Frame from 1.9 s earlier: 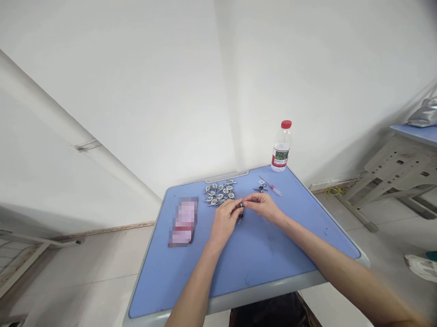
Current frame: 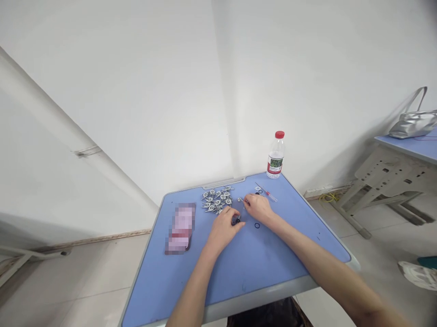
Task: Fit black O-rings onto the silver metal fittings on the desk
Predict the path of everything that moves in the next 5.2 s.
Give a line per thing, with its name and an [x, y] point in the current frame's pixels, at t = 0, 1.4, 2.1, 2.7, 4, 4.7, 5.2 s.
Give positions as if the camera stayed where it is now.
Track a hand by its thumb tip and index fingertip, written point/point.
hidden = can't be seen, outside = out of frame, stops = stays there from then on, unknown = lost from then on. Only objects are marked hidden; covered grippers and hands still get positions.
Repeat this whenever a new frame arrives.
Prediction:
silver metal fitting with black centre: [236, 221] [216, 226] [208, 230] hidden [212, 216] stops
silver metal fitting with black centre: hidden hidden [217, 218] [231, 222] stops
left hand: [241, 223]/[241, 219] [217, 232]/[224, 228] [211, 237]/[213, 231] [221, 218]/[223, 212] [234, 228]/[238, 223] stops
right hand: [247, 202]/[246, 204] [243, 208]/[240, 210] [225, 215]/[224, 220] [238, 222]/[238, 224] [242, 199]/[245, 198] [260, 198]/[257, 200] [260, 205]/[256, 207]

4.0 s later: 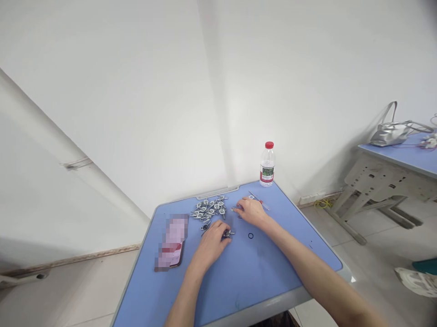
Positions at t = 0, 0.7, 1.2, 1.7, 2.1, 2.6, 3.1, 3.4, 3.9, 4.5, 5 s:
thin dark screwdriver: hidden hidden hidden [246, 205] [248, 215] [245, 223] [234, 225] [232, 226] [227, 224] stops
right hand: [236, 209]/[239, 208] [254, 208]/[251, 210] [254, 215]/[250, 217] [251, 212]/[247, 215] [249, 216]/[242, 218] [240, 204]/[239, 215] [232, 217]/[235, 219] [232, 219]/[233, 221] [226, 226]/[222, 220] [228, 222]/[219, 217] [230, 219]/[220, 213]

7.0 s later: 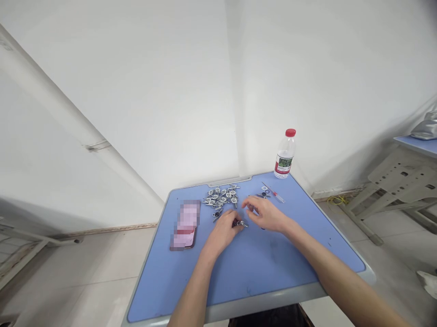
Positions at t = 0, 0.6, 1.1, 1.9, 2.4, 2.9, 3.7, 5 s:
thin dark screwdriver: [244, 213] hidden hidden hidden [262, 198] [261, 216] [246, 211] [243, 212]
right hand: [249, 210]/[243, 210] [245, 220]/[245, 224] [257, 204]/[256, 208] [267, 202]/[266, 205] [260, 190]/[259, 200] [257, 193]/[256, 210] [245, 201]/[245, 202] [243, 214]/[235, 209]

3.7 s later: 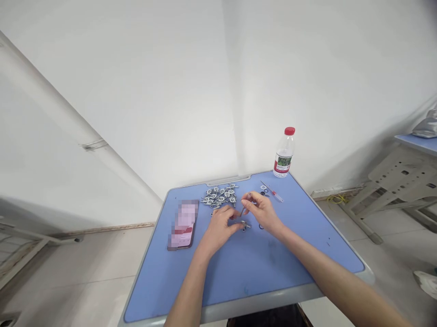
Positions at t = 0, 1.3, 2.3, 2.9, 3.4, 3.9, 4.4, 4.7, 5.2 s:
left hand: [242, 222]/[242, 220] [242, 228]/[245, 225] [241, 227]/[244, 227] [241, 227]/[244, 226] [240, 228]/[241, 224] [238, 225]/[241, 228] [237, 214]/[236, 218] stops
right hand: [242, 200]/[243, 202] [241, 214]/[233, 209] [240, 212]/[228, 208] [240, 212]/[231, 205] [249, 202]/[239, 192] [248, 216]/[241, 218] [244, 213]/[239, 212] [239, 215]/[237, 216] [242, 213]/[242, 217]

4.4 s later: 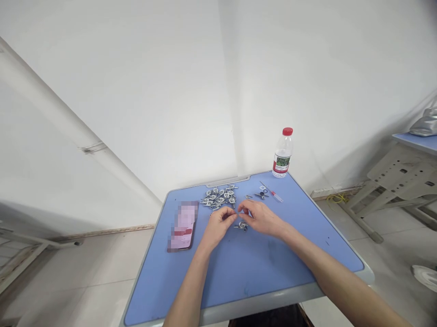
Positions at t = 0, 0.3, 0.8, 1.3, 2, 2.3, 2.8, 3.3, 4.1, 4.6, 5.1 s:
white ring washer: hidden hidden hidden hidden hidden [241, 226] [240, 225] [242, 227] [251, 209] stops
left hand: [237, 215]/[236, 218] [237, 211]/[234, 217] [237, 212]/[239, 215] [235, 217]/[240, 214] [237, 228]/[244, 220] [235, 229]/[241, 226] [235, 227]/[238, 229] stops
right hand: [244, 213]/[239, 213] [239, 216]/[237, 217] [242, 213]/[241, 218] [268, 205]/[267, 211] [254, 217]/[251, 215] [244, 232]/[245, 225] [246, 227]/[244, 224] [248, 228]/[245, 226] [247, 213]/[250, 211] [249, 224]/[247, 226] [246, 220]/[241, 224]

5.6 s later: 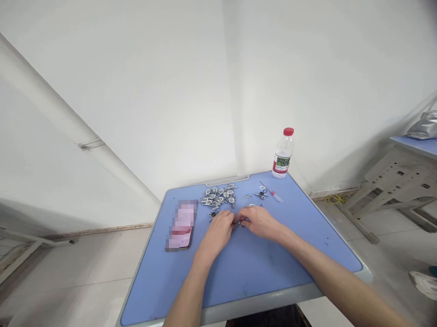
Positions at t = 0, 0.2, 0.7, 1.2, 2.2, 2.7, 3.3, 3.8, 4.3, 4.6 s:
silver metal fitting with black centre: [239, 223] [239, 224] [238, 223] [238, 223] [238, 221] [239, 224] [219, 224] [210, 221] stops
black O-ring: hidden [241, 224] [244, 225] [263, 219] [264, 224] stops
small silver metal insert: hidden hidden [238, 222] [238, 222] [239, 220] [242, 201] [248, 197] [249, 198] [242, 201] [242, 201]
left hand: [232, 224]/[236, 228] [232, 224]/[236, 229] [232, 225]/[235, 228] [231, 224]/[234, 227] [232, 225]/[234, 227] [232, 226]/[236, 228] [211, 226]/[215, 228] [215, 223]/[221, 217] [226, 219]/[233, 214] [235, 217]/[236, 210]
right hand: [245, 221]/[239, 222] [245, 220]/[241, 223] [252, 223]/[248, 229] [268, 217]/[266, 222] [245, 220]/[247, 226] [245, 202]/[248, 204] [251, 197]/[253, 201] [252, 199]/[252, 203] [248, 203]/[246, 205] [248, 201]/[247, 204]

